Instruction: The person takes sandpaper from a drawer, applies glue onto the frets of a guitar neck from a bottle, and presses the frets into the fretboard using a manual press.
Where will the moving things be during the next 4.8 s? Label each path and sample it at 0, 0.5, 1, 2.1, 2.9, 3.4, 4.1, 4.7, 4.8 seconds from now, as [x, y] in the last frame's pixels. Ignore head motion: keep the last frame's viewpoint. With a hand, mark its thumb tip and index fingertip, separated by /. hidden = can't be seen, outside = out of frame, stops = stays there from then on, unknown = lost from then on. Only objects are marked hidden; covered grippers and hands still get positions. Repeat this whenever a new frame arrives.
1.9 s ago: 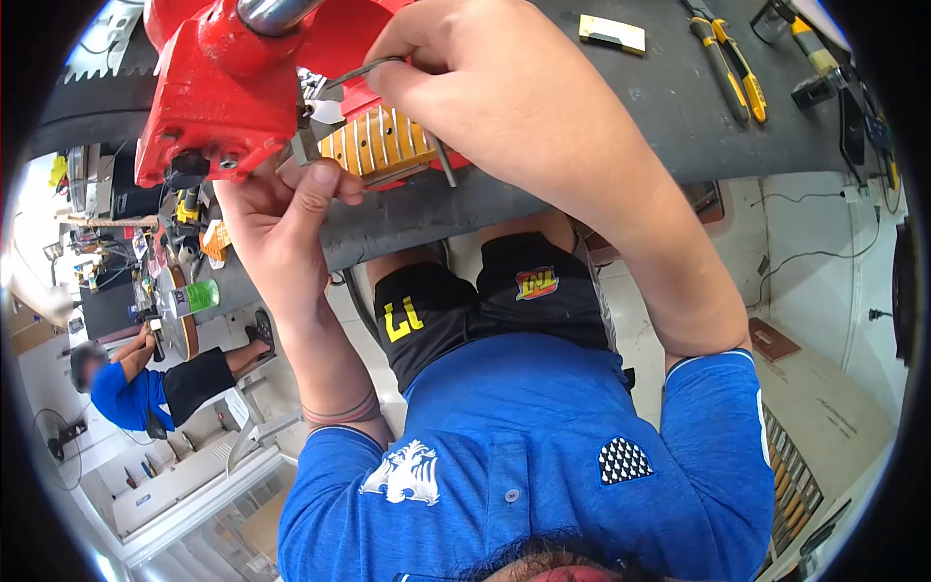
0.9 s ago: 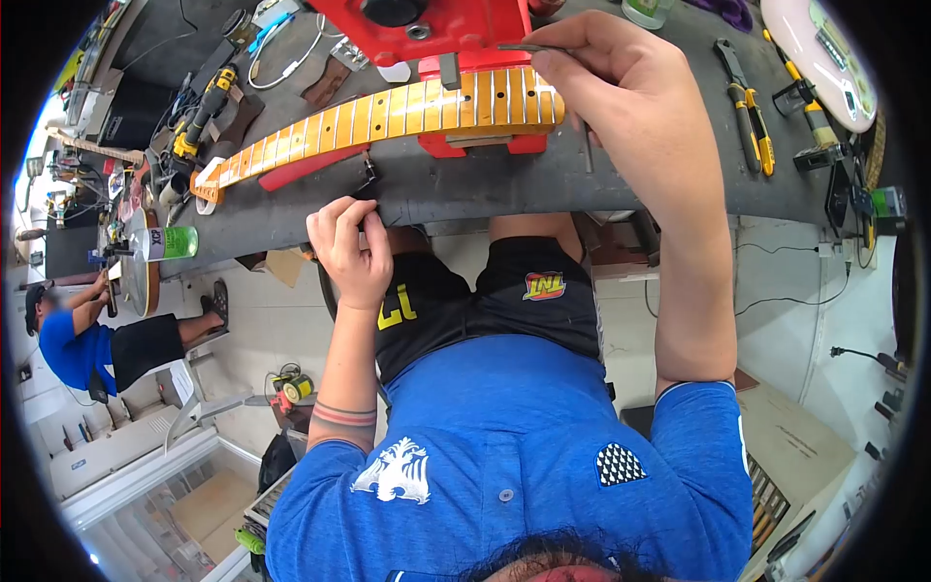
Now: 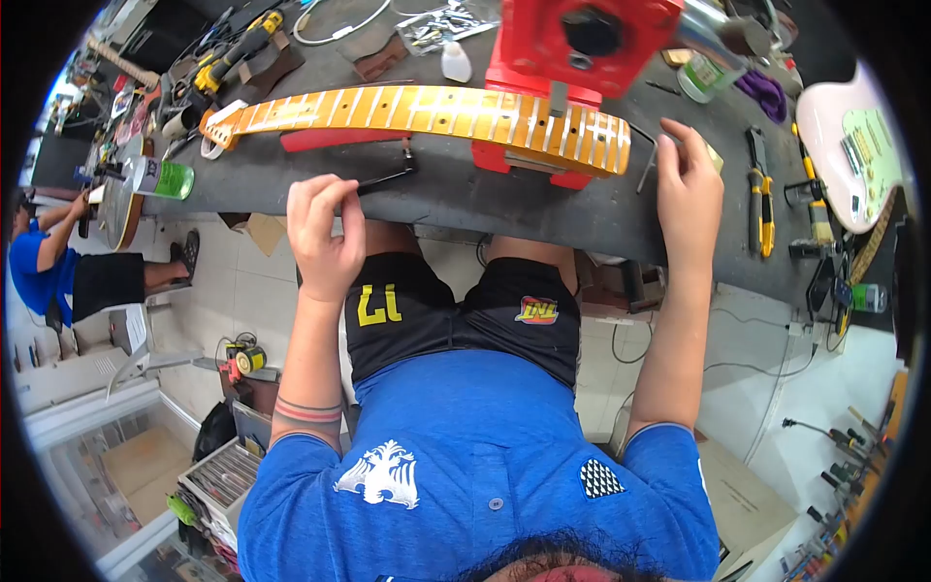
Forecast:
small white glue bottle: [455, 63] [455, 63] [455, 63] hidden [489, 133] [483, 125] [488, 128] [496, 129] [496, 130]
maple guitar neck: [415, 109] [423, 110] [439, 112] hidden [419, 90] [651, 144] stops
left hand: [350, 196]/[353, 184] [305, 182]/[299, 166] [296, 155]/[285, 138] unknown
right hand: [664, 137]/[665, 126] [641, 114]/[604, 114] [622, 114]/[590, 122] unknown

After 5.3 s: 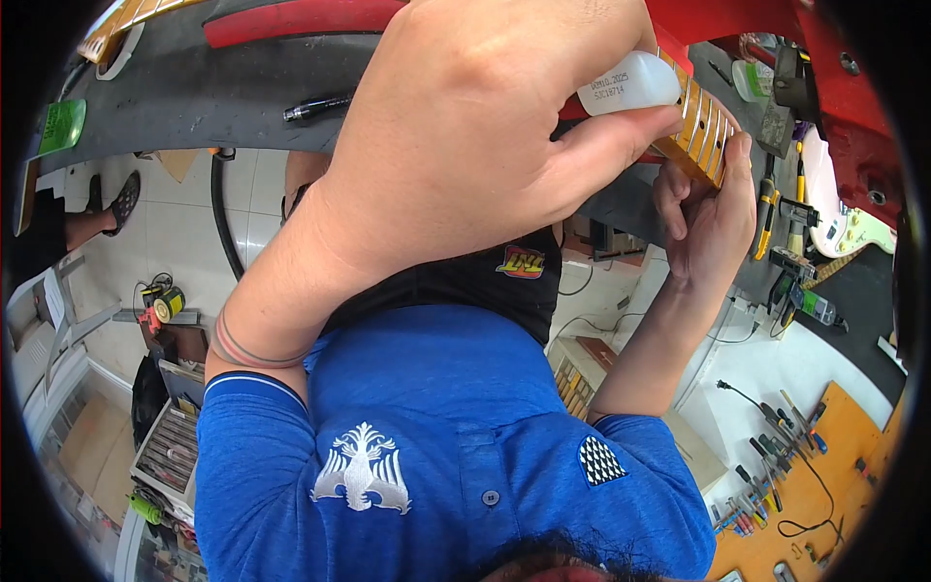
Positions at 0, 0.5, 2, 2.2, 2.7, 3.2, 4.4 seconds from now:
small white glue bottle: [630, 84] [623, 73] [603, 116] [605, 116] [605, 116] [631, 71] [647, 42]
maple guitar neck: [700, 131] [701, 132] [681, 108] [681, 110] [683, 111] [706, 139] [698, 133]
left hand: [659, 105]/[661, 59] [673, 108]/[660, 61] [657, 136]/[651, 91] [656, 136]/[650, 91] [658, 128]/[648, 82] [682, 115]/[677, 67] [689, 97]/[673, 58]

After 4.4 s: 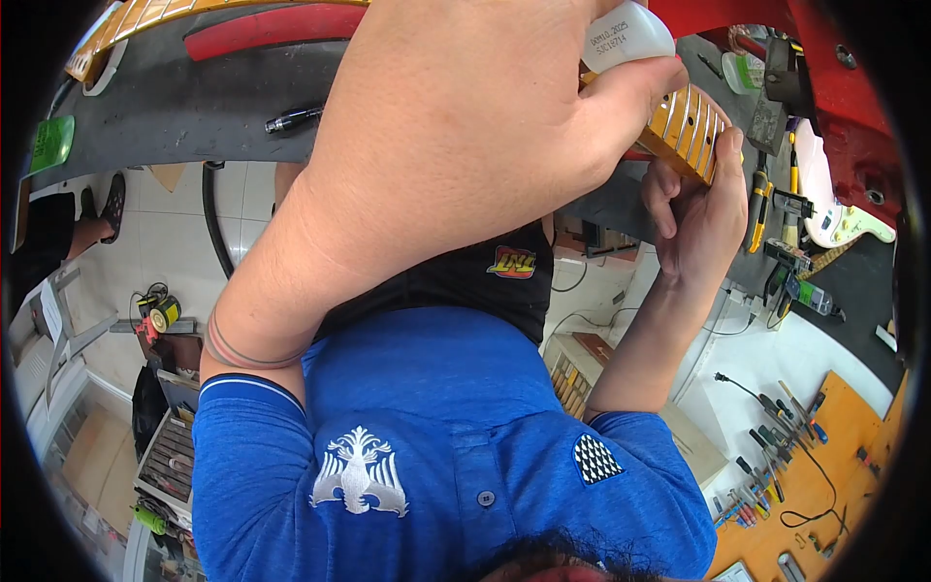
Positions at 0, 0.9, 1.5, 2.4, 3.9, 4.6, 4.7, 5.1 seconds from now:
small white glue bottle: [628, 38] [625, 35] [622, 33] hidden outside stops
maple guitar neck: [687, 128] [686, 128] [684, 128] [464, 3] [495, 0] outside outside outside
left hand: [673, 94]/[655, 54] [676, 83]/[647, 48] [683, 72]/[649, 41] unknown
right hand: [738, 130]/[682, 96] [738, 133]/[681, 96] [737, 135]/[679, 97] [735, 131]/[685, 96] [737, 136]/[696, 108] [669, 167]/[704, 85] [710, 174]/[739, 99] [823, 80]/[799, 52]

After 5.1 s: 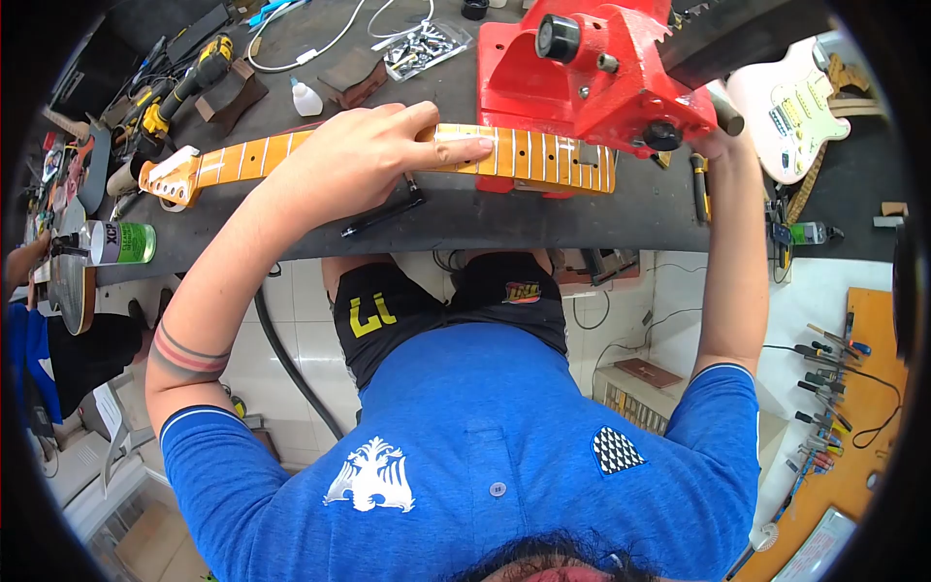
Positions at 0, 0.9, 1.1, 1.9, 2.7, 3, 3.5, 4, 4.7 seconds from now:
maple guitar neck: [436, 148] [434, 146] [434, 144] [429, 144] [445, 141] [451, 140] [457, 138] stops
steel press lever with brown grip: [723, 113] [800, 282] [748, 283] [695, 270] [674, 259] [675, 261] [666, 255] [660, 251] [660, 247]
left hand: [397, 160]/[490, 150] [402, 153]/[477, 144] [404, 150]/[475, 140] [401, 164]/[456, 140] [431, 168]/[481, 146] [443, 172]/[492, 152] [443, 172]/[491, 155] stops
right hand: [678, 57]/[656, 48] [818, 336]/[825, 264] [764, 343]/[764, 259] [643, 319]/[694, 250] [629, 293]/[658, 264] [633, 289]/[658, 272] [634, 254]/[644, 275] [630, 248]/[638, 267] [629, 244]/[637, 263]

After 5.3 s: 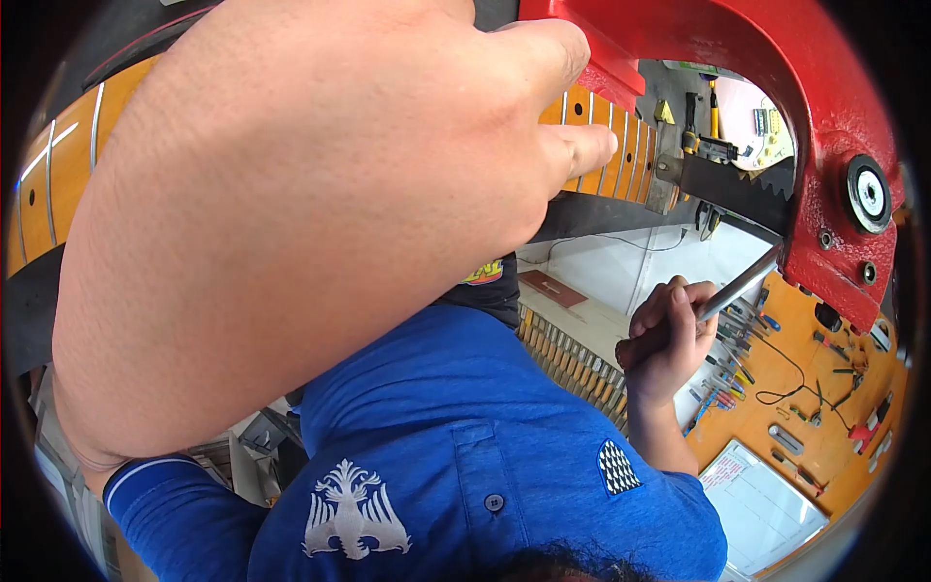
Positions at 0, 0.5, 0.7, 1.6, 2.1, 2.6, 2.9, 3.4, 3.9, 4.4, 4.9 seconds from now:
maple guitar neck: [576, 109] [607, 137] [617, 130] [381, 118] stops
black L-shaped socket wrench: hidden hidden hidden [484, 400] [408, 262] hidden hidden hidden hidden hidden [850, 254]
steel press lever with brown grip: [713, 306] hidden hidden [719, 304] [724, 305] [725, 303] [727, 300] stops
left hand: [486, 160]/[572, 145] [468, 157]/[565, 131] [469, 159]/[572, 128] [230, 273]/[713, 142] [352, 322]/[360, 293] unknown
right hand: [680, 287]/[681, 305] [680, 286]/[681, 305] [680, 287]/[682, 304] [683, 294]/[681, 304] [691, 302]/[689, 316] stops

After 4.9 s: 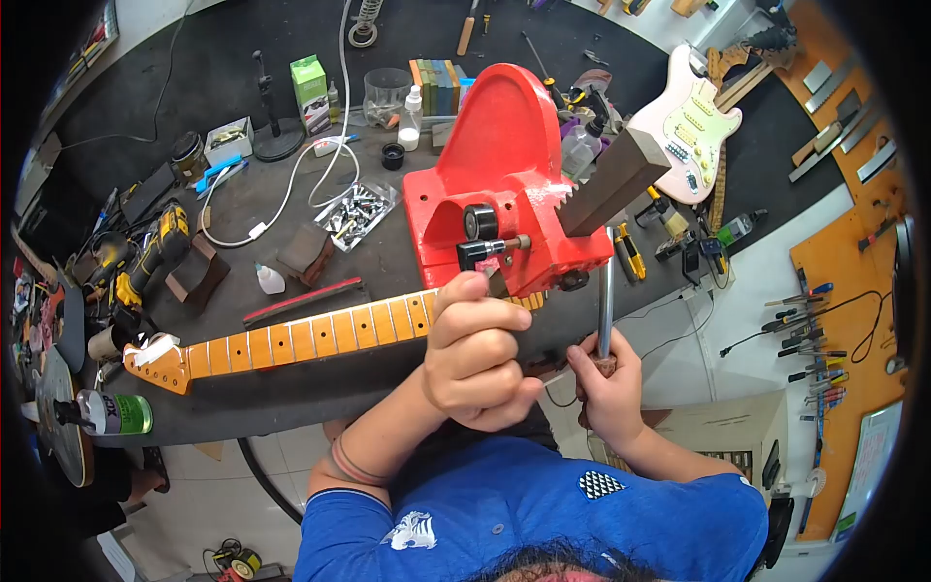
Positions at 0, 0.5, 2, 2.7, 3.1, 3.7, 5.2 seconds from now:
black L-shaped socket wrench: [470, 262] [466, 279] [462, 274] [481, 263] [501, 258] [493, 262] [210, 324]
steel press lever with brown grip: [605, 323] [608, 323] [594, 305] [596, 301] [595, 304] [588, 307] [487, 354]
left hand: [543, 383]/[503, 376] [482, 348]/[456, 278] [480, 315]/[482, 295] [489, 261]/[475, 248] [514, 253]/[482, 247] [503, 262]/[503, 249] [413, 360]/[415, 365]
right hand: [570, 348]/[582, 360] [570, 349]/[580, 360] [575, 358]/[583, 358] [574, 358]/[582, 358] [575, 359]/[583, 359] [578, 360]/[584, 360] [514, 202]/[511, 199]

